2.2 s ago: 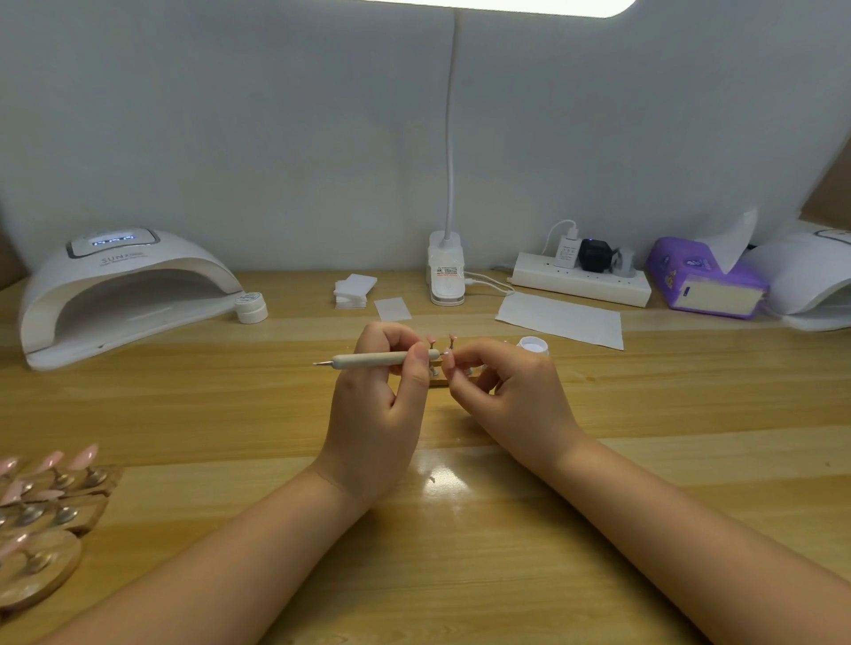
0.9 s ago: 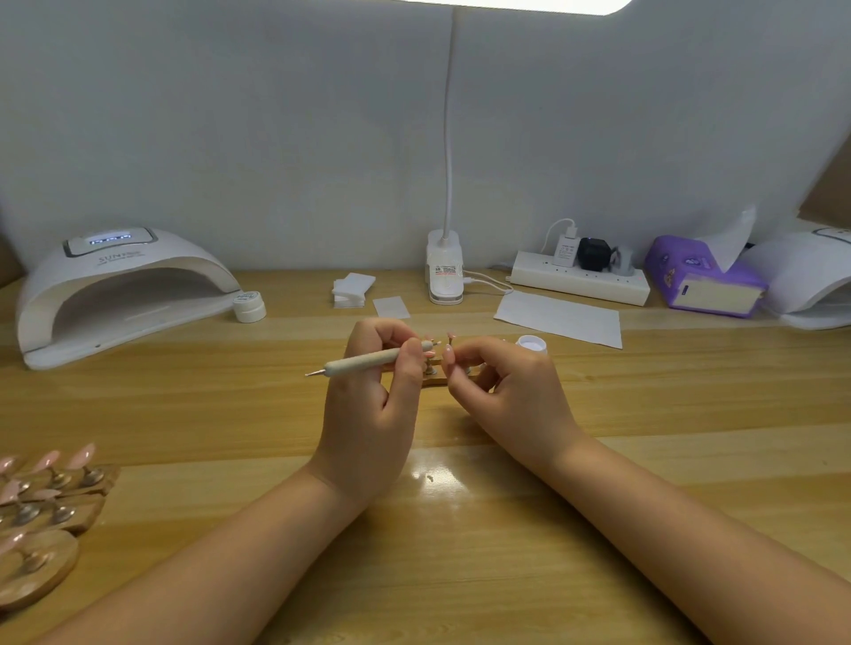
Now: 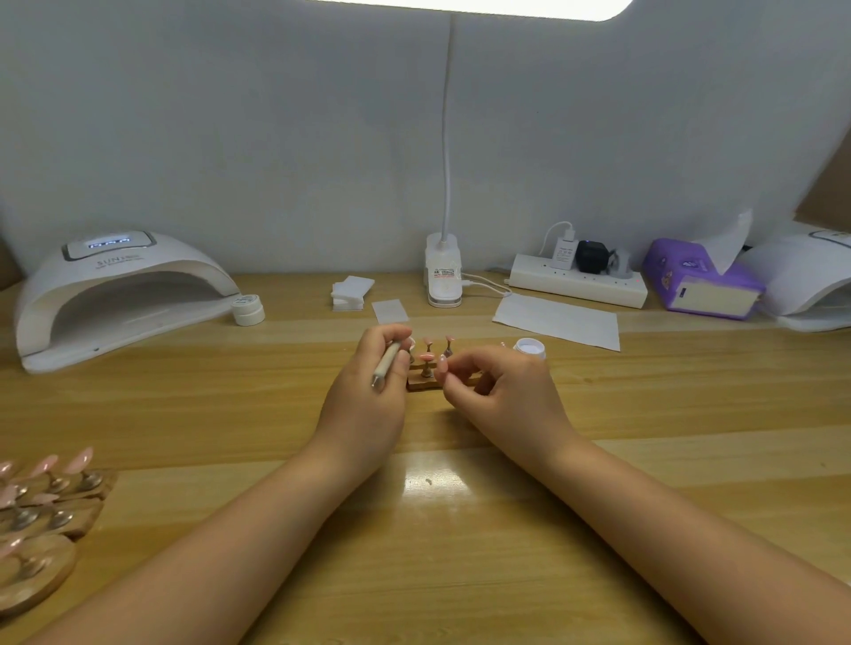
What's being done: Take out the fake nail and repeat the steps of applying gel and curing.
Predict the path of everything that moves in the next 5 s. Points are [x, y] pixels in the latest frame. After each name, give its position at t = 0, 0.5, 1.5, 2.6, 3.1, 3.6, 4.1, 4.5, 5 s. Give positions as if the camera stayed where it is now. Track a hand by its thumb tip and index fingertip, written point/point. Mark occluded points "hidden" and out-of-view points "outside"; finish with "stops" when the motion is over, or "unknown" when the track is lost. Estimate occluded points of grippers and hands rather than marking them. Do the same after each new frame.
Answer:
white dotting tool: [388, 360] [374, 344] [383, 348] [378, 346] [383, 350] [385, 349] [370, 351] [357, 344] [396, 366]
small pink fake nail on metal stand: [441, 366] [450, 357] [446, 360] [446, 359] [449, 357] [447, 357] [450, 354] [451, 348] [448, 362]
left hand: [404, 348]/[413, 331] [406, 338]/[421, 342] [415, 343]/[429, 342] [408, 338]/[425, 339] [417, 345]/[431, 346] [414, 346]/[430, 346] [404, 338]/[418, 334] [389, 333]/[402, 323] [413, 354]/[424, 342]
right hand: [443, 375]/[435, 372] [451, 364]/[444, 360] [449, 367]/[440, 361] [449, 370]/[440, 362] [450, 368]/[442, 361] [448, 367]/[441, 362] [450, 365]/[442, 358] [451, 355]/[443, 348] [445, 372]/[445, 364]

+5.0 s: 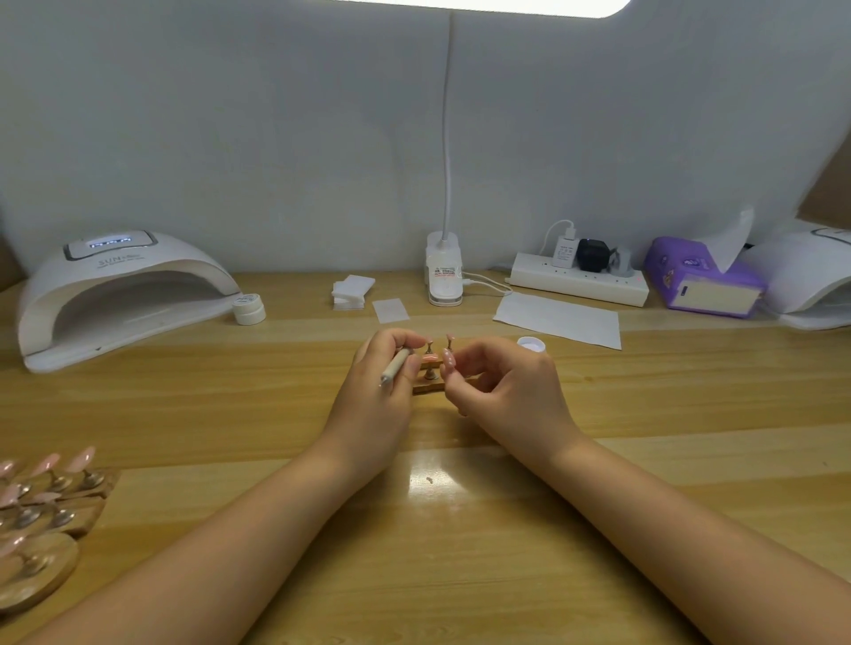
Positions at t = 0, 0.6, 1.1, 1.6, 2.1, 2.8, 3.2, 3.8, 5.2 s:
white dotting tool: [396, 364] [393, 363] [393, 364] [388, 363] [387, 362] [376, 319] [378, 321] [367, 313] [346, 312]
open white gel jar: [531, 347] [531, 347] [531, 347] [531, 347] [531, 350] [445, 350] [441, 353] [444, 351] [447, 339]
wooden nail holder bar: [436, 386] [438, 390] [440, 391] [466, 384] stops
left hand: [414, 353]/[425, 341] [412, 353]/[423, 342] [413, 353]/[424, 345] [407, 353]/[418, 345] [405, 350]/[416, 342] [411, 309]/[423, 321] [413, 313]/[424, 329] [402, 302]/[417, 315] [363, 287]/[388, 309]
right hand: [445, 371]/[445, 363] [452, 374]/[445, 373] [450, 371]/[452, 380] [500, 322]/[511, 330] [519, 356]/[534, 352] [442, 369]/[469, 340] [436, 371]/[464, 343] [439, 372]/[466, 344] [438, 356]/[468, 333]

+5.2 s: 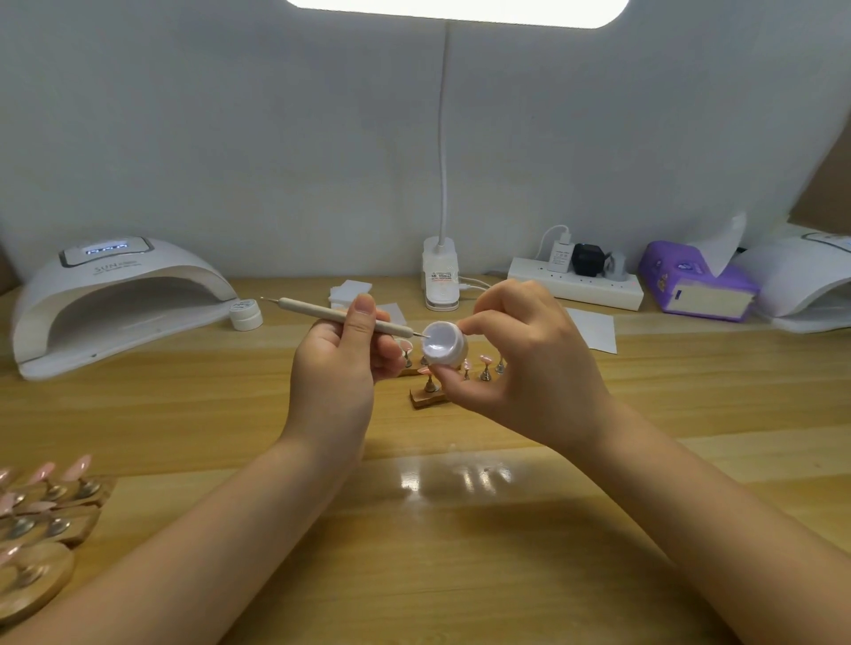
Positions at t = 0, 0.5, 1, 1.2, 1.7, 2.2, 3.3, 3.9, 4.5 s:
white dotting tool: [343, 318] [342, 321] [326, 313] [356, 326] [382, 366] [392, 373] [387, 373] [366, 365] [370, 350]
large pink fake nail on metal stand: [429, 380] [429, 380] [429, 380] [429, 380] [429, 380] [429, 380] [424, 396] [454, 373] [447, 367]
open white gel jar: [444, 344] [447, 338] [495, 309] [534, 322] [528, 351] stops
wooden nail holder bar: [436, 396] [436, 396] [436, 396] [436, 396] [436, 396] [436, 396] [423, 408] [439, 381] [435, 387]
left hand: [360, 293]/[385, 315] [364, 307]/[388, 309] [347, 297]/[376, 294] [382, 308]/[399, 291] [399, 352]/[415, 327] [408, 363]/[422, 335] [409, 358]/[421, 337] [400, 343]/[406, 320] [396, 331]/[419, 339]
right hand: [435, 361]/[464, 338] [438, 357]/[467, 334] [482, 317]/[511, 313] [521, 320]/[547, 325] [519, 353]/[541, 350] [441, 382]/[453, 388] [429, 395]/[424, 399] [457, 379]/[449, 381] [451, 374]/[440, 373]

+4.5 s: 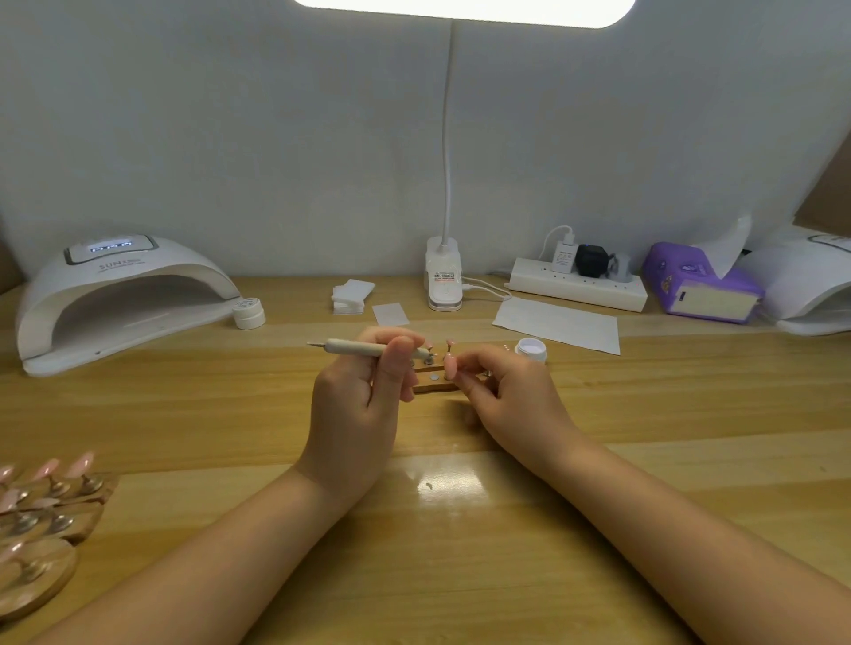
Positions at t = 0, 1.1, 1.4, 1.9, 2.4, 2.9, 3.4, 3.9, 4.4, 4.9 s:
white dotting tool: [374, 350] [386, 358] [388, 358] [389, 360] [389, 360] [382, 358] [387, 360] [391, 362] [392, 362] [379, 360]
left hand: [400, 331]/[423, 339] [410, 345]/[424, 348] [413, 345]/[428, 350] [412, 347]/[427, 353] [411, 347]/[428, 352] [409, 342]/[427, 348] [412, 346]/[430, 353] [417, 349]/[435, 357] [419, 346]/[433, 358] [409, 342]/[428, 344]

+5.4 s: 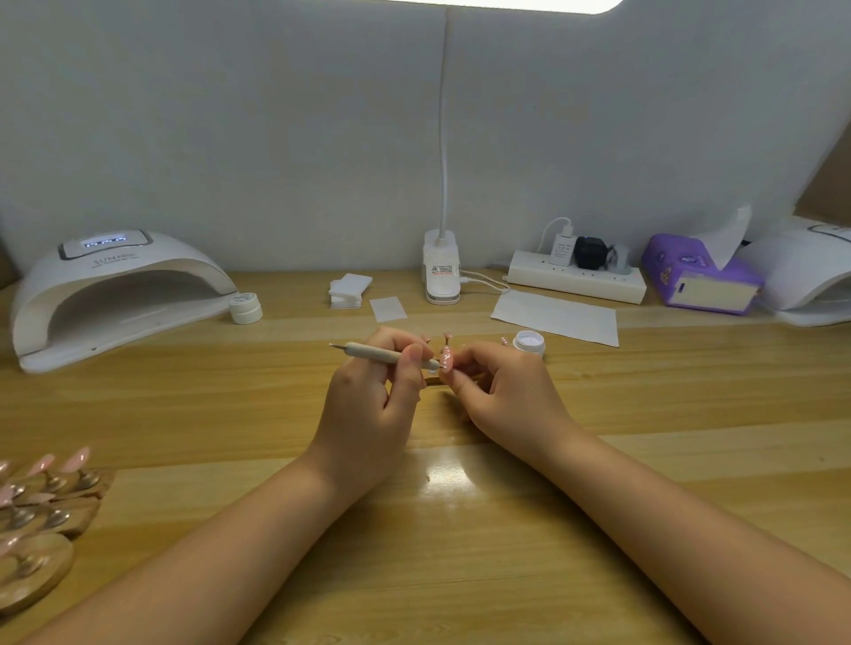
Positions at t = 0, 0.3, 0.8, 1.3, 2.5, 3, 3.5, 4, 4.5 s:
white dotting tool: [387, 356] [389, 356] [388, 355] [366, 349] [396, 362] [395, 362] [396, 364] [398, 364] [390, 365]
large pink fake nail on metal stand: [447, 360] [446, 361] [446, 361] [451, 354] [439, 366] [435, 376] [438, 375] stops
wooden nail holder bar: [436, 380] [436, 380] [436, 380] [436, 380] [436, 380] [428, 390] [445, 390] [433, 391] [472, 382]
left hand: [419, 342]/[432, 355] [414, 345]/[429, 358] [414, 342]/[432, 356] [393, 330]/[408, 321] [415, 352]/[424, 323] [415, 351]/[427, 328] [417, 353]/[431, 331] [420, 355]/[431, 333] [411, 354]/[427, 334]
right hand: [448, 371]/[439, 368] [448, 371]/[439, 368] [448, 371]/[439, 368] [450, 359]/[440, 350] [440, 367]/[435, 368] [434, 375]/[427, 373] [454, 380]/[458, 389] [436, 373]/[463, 391] [499, 366]/[526, 373]

